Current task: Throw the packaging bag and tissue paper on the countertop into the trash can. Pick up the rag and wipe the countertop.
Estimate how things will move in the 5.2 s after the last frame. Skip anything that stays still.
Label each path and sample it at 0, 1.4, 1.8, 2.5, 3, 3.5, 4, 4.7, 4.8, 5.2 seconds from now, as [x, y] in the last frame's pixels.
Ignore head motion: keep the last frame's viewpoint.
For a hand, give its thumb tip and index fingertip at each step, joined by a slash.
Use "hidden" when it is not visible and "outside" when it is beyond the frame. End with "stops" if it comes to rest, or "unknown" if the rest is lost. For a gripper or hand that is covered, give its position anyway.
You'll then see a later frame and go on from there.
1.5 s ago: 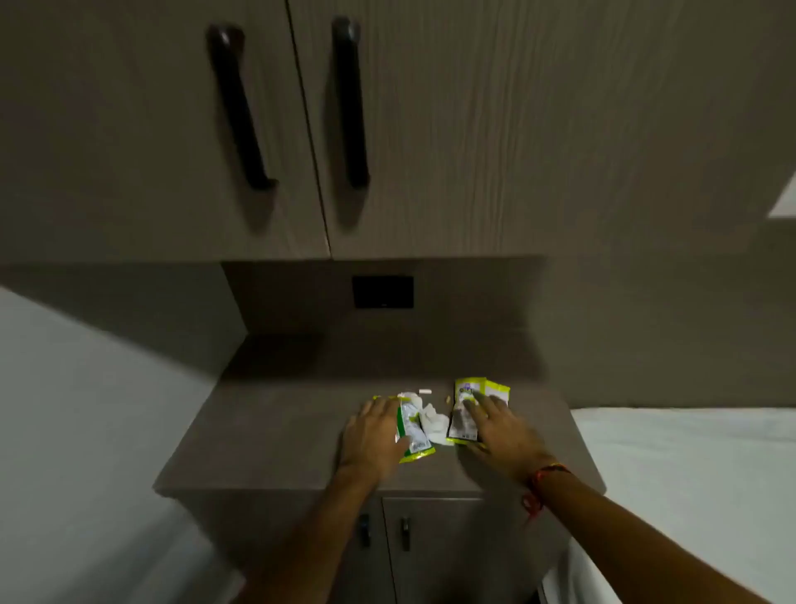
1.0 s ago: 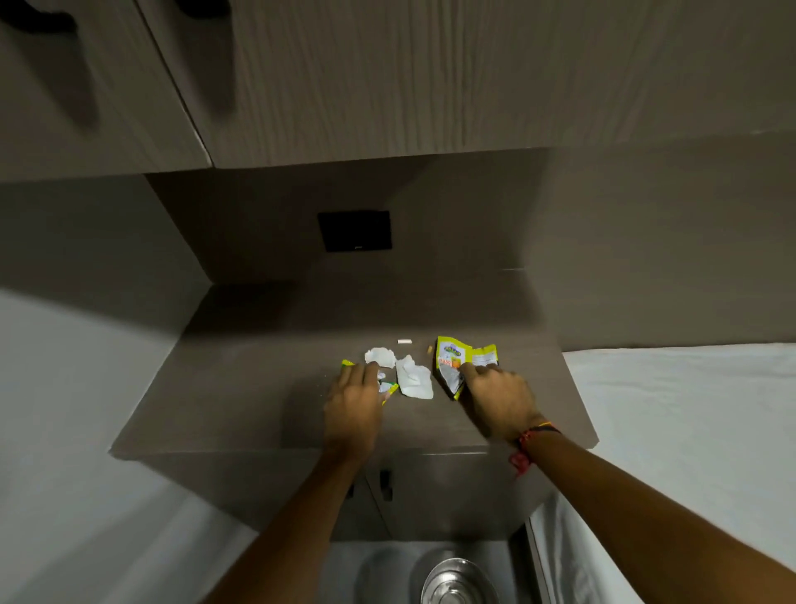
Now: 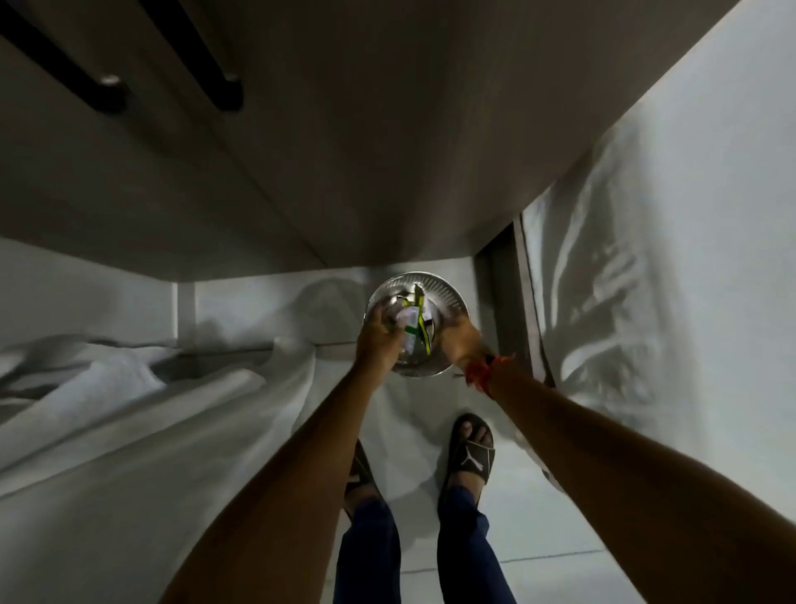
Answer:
yellow and white snack bag: [424, 320] [420, 266] stops
small white tissue: hidden outside [400, 311] hidden hidden hidden hidden hidden hidden hidden
large white tissue: hidden outside [429, 308] hidden hidden hidden hidden hidden hidden hidden
tiny white paper strip: outside outside outside outside outside [394, 170] hidden hidden hidden hidden
tiny yellow scrap: outside outside outside outside hidden [428, 137] hidden hidden hidden hidden

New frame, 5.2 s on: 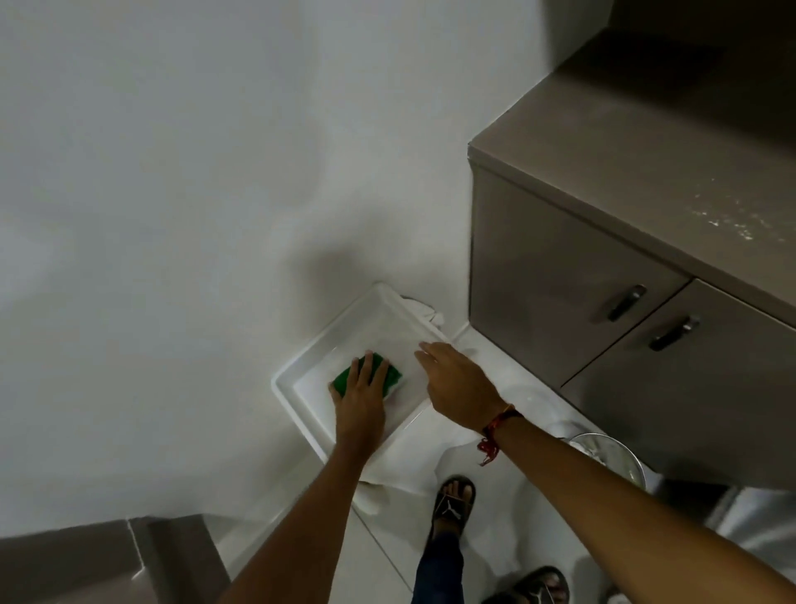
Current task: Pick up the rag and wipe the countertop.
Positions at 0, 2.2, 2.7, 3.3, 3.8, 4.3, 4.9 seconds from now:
green rag: [367, 376] [718, 107] [729, 173] outside [789, 419] [602, 397] [559, 432]
steel trash can: [602, 462] hidden [732, 417] [760, 434] outside [645, 469] [617, 472]
left hand: [379, 398]/[382, 362] [680, 125]/[681, 96] [732, 194]/[725, 160] outside [730, 423]/outside [583, 401]/[590, 383] [541, 437]/[558, 420]

